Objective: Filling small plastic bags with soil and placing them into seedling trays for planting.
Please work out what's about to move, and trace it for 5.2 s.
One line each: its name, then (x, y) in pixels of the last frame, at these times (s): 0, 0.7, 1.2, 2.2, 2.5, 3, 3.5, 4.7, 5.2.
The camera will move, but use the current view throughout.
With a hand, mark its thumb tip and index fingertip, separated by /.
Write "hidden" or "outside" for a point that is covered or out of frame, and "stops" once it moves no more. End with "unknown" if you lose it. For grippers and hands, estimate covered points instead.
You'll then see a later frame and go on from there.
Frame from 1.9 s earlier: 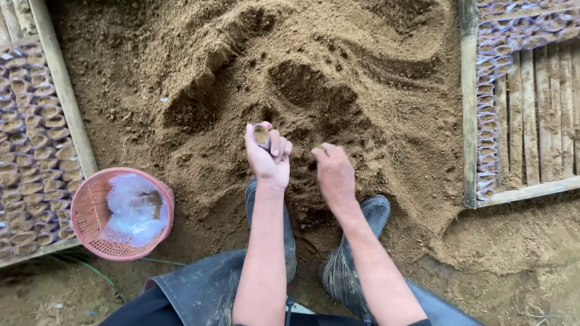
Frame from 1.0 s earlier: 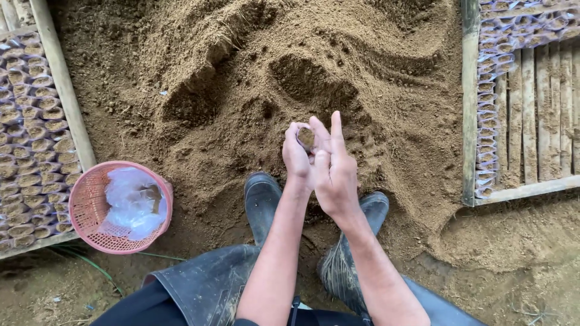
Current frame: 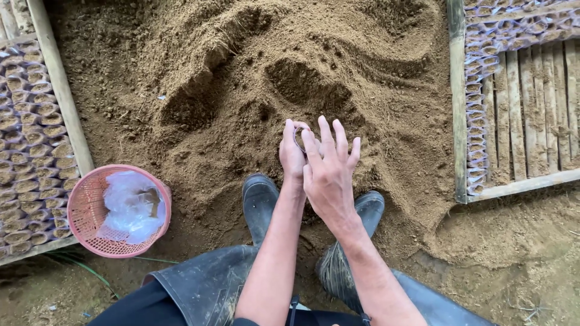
left hand: (287, 121)/(307, 129) (292, 122)/(310, 132) (296, 125)/(321, 140) (289, 120)/(316, 130) (287, 121)/(312, 128) (286, 120)/(312, 129) (292, 124)/(319, 135) (284, 121)/(315, 133) (294, 122)/(321, 134)
right hand: (317, 162)/(303, 134) (318, 163)/(303, 134) (325, 157)/(308, 139) (324, 158)/(307, 135) (323, 153)/(306, 135) (324, 152)/(306, 133) (320, 148)/(304, 136) (325, 151)/(306, 131) (332, 155)/(311, 135)

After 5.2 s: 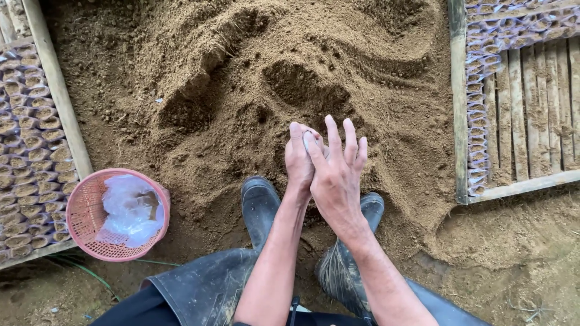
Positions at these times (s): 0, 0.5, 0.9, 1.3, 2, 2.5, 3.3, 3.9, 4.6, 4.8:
left hand: (291, 125)/(318, 136) (283, 122)/(319, 132) (280, 122)/(318, 135) (281, 124)/(313, 134) (277, 120)/(308, 132) (277, 121)/(311, 128) (286, 123)/(315, 136) (287, 118)/(321, 132) (291, 117)/(321, 131) (298, 120)/(322, 133)
right hand: (330, 158)/(308, 138) (334, 159)/(313, 135) (325, 160)/(308, 146) (325, 156)/(306, 137) (325, 149)/(303, 132) (326, 157)/(307, 140) (331, 154)/(312, 149) (333, 148)/(313, 141) (333, 146)/(311, 129) (337, 150)/(314, 132)

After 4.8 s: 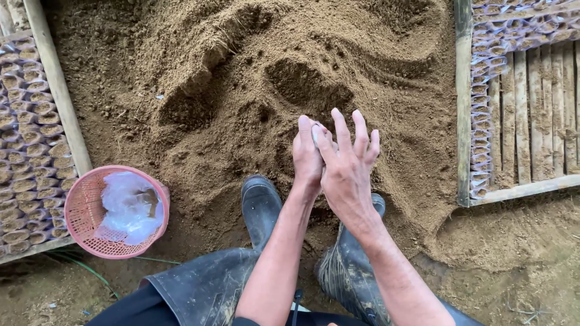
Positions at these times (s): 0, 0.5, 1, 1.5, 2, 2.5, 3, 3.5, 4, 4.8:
small soil-filled plastic bag: (316, 136) (262, 131) (257, 133) (264, 134) (265, 134) (265, 135) (267, 135) (290, 138) (306, 139) (302, 139)
left hand: (301, 119)/(325, 133) (242, 113)/(263, 125) (242, 116)/(260, 123) (256, 117)/(267, 125) (258, 118)/(269, 126) (258, 119)/(269, 127) (258, 119)/(270, 127) (282, 123)/(295, 132) (292, 123)/(310, 136) (292, 124)/(311, 134)
right hand: (339, 151)/(317, 133) (341, 145)/(326, 130) (324, 147)/(315, 138) (333, 158)/(326, 148) (348, 144)/(342, 128) (323, 166)/(323, 150) (338, 149)/(338, 130) (352, 138)/(348, 116) (329, 152)/(316, 124) (324, 154)/(303, 133)

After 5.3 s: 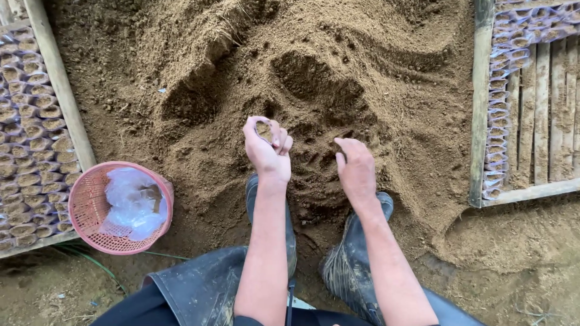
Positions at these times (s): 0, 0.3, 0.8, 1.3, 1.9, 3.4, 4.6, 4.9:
small soil-filled plastic bag: (264, 132) (272, 133) (296, 135) (303, 137) (280, 134) (308, 136) stops
left hand: (255, 116)/(268, 124) (265, 117)/(276, 123) (286, 118)/(300, 126) (292, 118)/(310, 126) (268, 118)/(283, 122) (298, 117)/(320, 129) (291, 116)/(316, 135) (286, 118)/(313, 137)
right hand: (338, 154)/(333, 140) (361, 141)/(355, 127) (363, 138)/(362, 117) (345, 147)/(347, 114) (347, 142)/(352, 131) (321, 155)/(306, 131) (310, 159)/(308, 130) (300, 162)/(306, 132)

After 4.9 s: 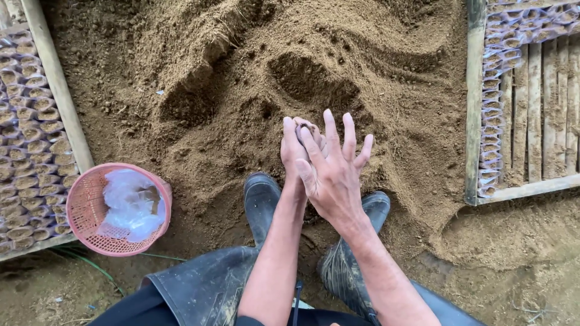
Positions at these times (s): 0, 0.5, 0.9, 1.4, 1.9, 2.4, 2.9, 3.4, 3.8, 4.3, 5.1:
left hand: (283, 118)/(309, 137) (294, 116)/(320, 128) (289, 117)/(313, 125) (289, 117)/(318, 131) (286, 115)/(314, 134) (288, 121)/(311, 124) (286, 116)/(314, 132) stops
right hand: (297, 162)/(303, 132) (296, 164)/(309, 132) (299, 163)/(310, 131) (300, 161)/(310, 133) (301, 161)/(309, 131) (309, 156)/(316, 125) (297, 158)/(306, 130) (298, 157)/(306, 131) (293, 162)/(308, 135) (332, 154)/(338, 121) (298, 172)/(312, 145)

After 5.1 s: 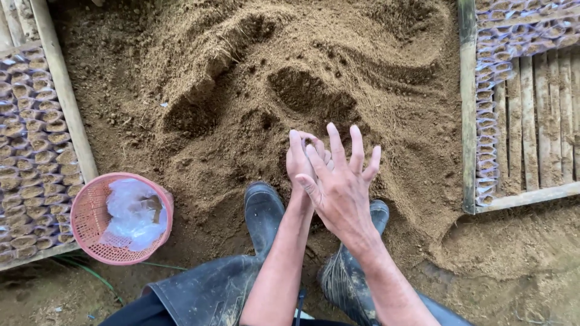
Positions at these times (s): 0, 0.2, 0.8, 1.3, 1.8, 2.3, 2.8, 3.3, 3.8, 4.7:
small soil-filled plastic bag: (308, 148) (311, 145) (309, 145) (307, 146) (314, 142) (313, 141) (314, 145) (317, 145) (321, 150) (383, 169)
left hand: (290, 131)/(314, 138) (291, 132)/(314, 138) (293, 131)/(312, 140) (299, 130)/(312, 141) (296, 119)/(322, 132) (297, 123)/(323, 133) (291, 125)/(320, 138) (302, 129)/(321, 139) (272, 145)/(317, 123) (330, 157)/(353, 143)
right hand: (296, 180)/(310, 153) (297, 174)/(311, 143) (292, 175)/(308, 142) (291, 174)/(306, 146) (306, 179)/(319, 144) (305, 173)/(316, 137) (320, 177)/(331, 137) (302, 181)/(316, 147) (314, 180)/(335, 141) (372, 182)/(373, 158)

